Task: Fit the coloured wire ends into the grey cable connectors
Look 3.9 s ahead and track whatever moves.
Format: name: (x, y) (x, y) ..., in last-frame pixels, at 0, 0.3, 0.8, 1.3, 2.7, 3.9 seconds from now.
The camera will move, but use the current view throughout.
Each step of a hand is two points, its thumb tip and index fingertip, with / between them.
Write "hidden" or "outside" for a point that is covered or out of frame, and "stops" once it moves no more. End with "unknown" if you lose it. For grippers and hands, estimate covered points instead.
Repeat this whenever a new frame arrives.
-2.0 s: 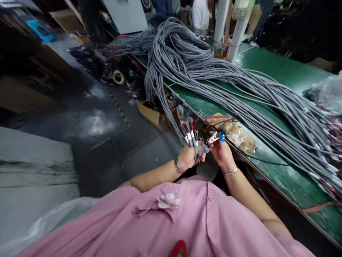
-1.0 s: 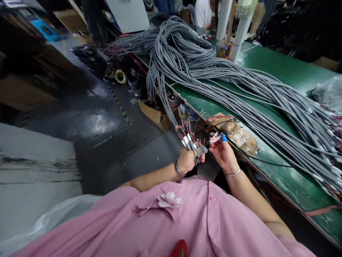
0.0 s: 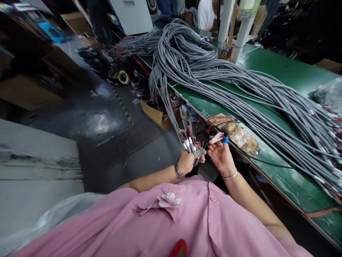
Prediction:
bunch of grey cables with coloured wire ends: (191, 147) (185, 146) (200, 160) (193, 157) (188, 151) (189, 148)
left hand: (204, 150)/(203, 156) (198, 145)/(200, 149) (208, 170)/(205, 171) (206, 162)/(205, 166) (202, 154)/(201, 159) (203, 153)/(202, 155)
right hand: (225, 139)/(216, 142) (223, 143)/(216, 144) (203, 164)/(204, 158) (209, 158)/(206, 157) (204, 153)/(203, 149) (207, 155)/(208, 154)

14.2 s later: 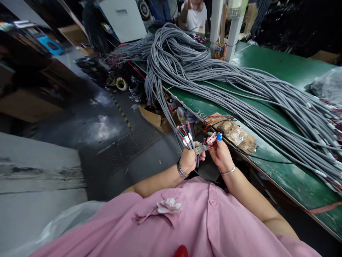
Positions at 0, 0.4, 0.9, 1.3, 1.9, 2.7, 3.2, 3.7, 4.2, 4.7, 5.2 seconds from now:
bunch of grey cables with coloured wire ends: (189, 144) (189, 144) (188, 147) (187, 145) (187, 146) (189, 150) (193, 153) (187, 148) (185, 146) (190, 142) (193, 141)
left hand: (204, 146)/(204, 149) (204, 146)/(204, 149) (203, 149)/(202, 152) (203, 146)/(202, 150) (203, 147)/(202, 151) (203, 154)/(202, 159) (207, 157)/(206, 162) (202, 150)/(201, 155) (199, 147)/(199, 151) (204, 147)/(203, 152) (205, 148)/(204, 151)
right hand: (219, 134)/(212, 140) (219, 134)/(213, 140) (220, 135)/(213, 138) (221, 136)/(212, 140) (222, 137)/(210, 141) (207, 153)/(203, 152) (205, 151)/(205, 154) (205, 149)/(206, 150) (211, 147)/(209, 149) (220, 134)/(210, 140) (218, 134)/(213, 140)

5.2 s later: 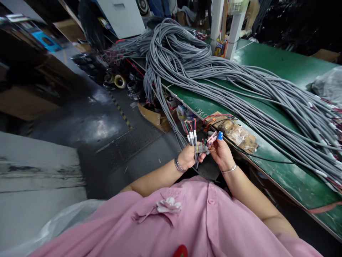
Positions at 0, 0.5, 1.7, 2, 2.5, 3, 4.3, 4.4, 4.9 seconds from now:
bunch of grey cables with coloured wire ends: (193, 141) (192, 141) (190, 143) (190, 143) (188, 144) (189, 144) (188, 145) (187, 147) (196, 153)
left hand: (206, 148)/(205, 151) (204, 148)/(204, 152) (206, 146)/(205, 152) (206, 146)/(205, 152) (203, 146)/(202, 151) (204, 147)/(203, 151) (204, 146)/(203, 150) (203, 147)/(201, 151) (209, 159)/(206, 163)
right hand: (219, 133)/(213, 139) (226, 134)/(212, 139) (219, 132)/(212, 136) (222, 133)/(212, 137) (219, 135)/(213, 138) (220, 135)/(213, 138) (222, 135)/(214, 139) (223, 137)/(213, 141) (205, 152)/(206, 154)

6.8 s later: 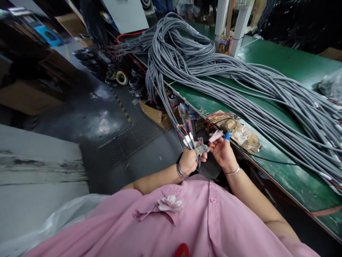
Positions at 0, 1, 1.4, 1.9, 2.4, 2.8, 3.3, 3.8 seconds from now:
bunch of grey cables with coloured wire ends: (190, 143) (190, 143) (190, 145) (187, 143) (202, 162) (200, 157) stops
left hand: (206, 146)/(205, 150) (207, 143)/(205, 146) (206, 145)/(204, 148) (199, 143)/(204, 148) (213, 170)/(208, 173) (209, 164)/(206, 170) (213, 161)/(210, 168) (217, 161)/(212, 165)
right hand: (228, 134)/(215, 138) (222, 131)/(214, 136) (226, 133)/(214, 138) (221, 143)/(213, 145) (211, 158)/(209, 153) (213, 160)/(214, 159) (214, 157)/(213, 156) (217, 156)/(217, 155)

